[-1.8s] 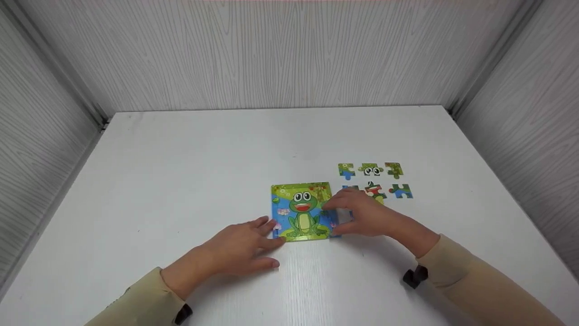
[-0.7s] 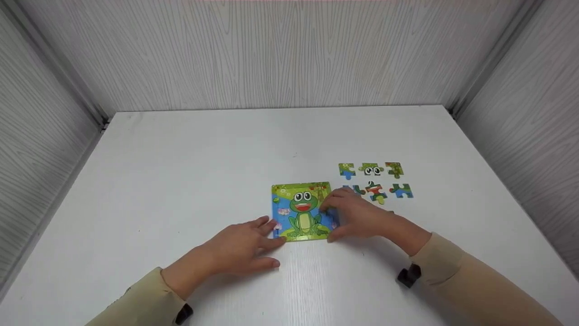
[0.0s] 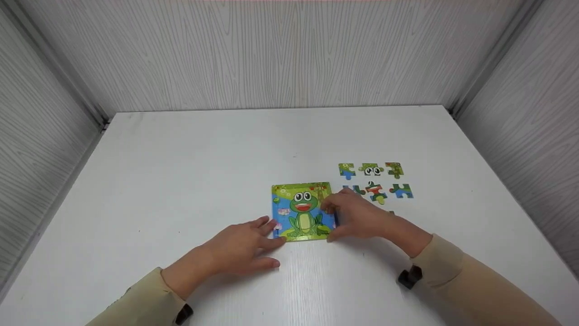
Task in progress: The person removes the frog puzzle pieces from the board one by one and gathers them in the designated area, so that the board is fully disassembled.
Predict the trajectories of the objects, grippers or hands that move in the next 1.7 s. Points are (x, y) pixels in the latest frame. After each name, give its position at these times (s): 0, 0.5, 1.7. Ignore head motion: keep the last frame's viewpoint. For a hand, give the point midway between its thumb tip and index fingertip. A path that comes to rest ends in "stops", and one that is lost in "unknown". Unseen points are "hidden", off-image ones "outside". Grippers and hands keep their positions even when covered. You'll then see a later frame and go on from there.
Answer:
blue and green corner puzzle piece: (327, 223) (340, 215) (402, 202)
right hand: (320, 222) (333, 210) (395, 197)

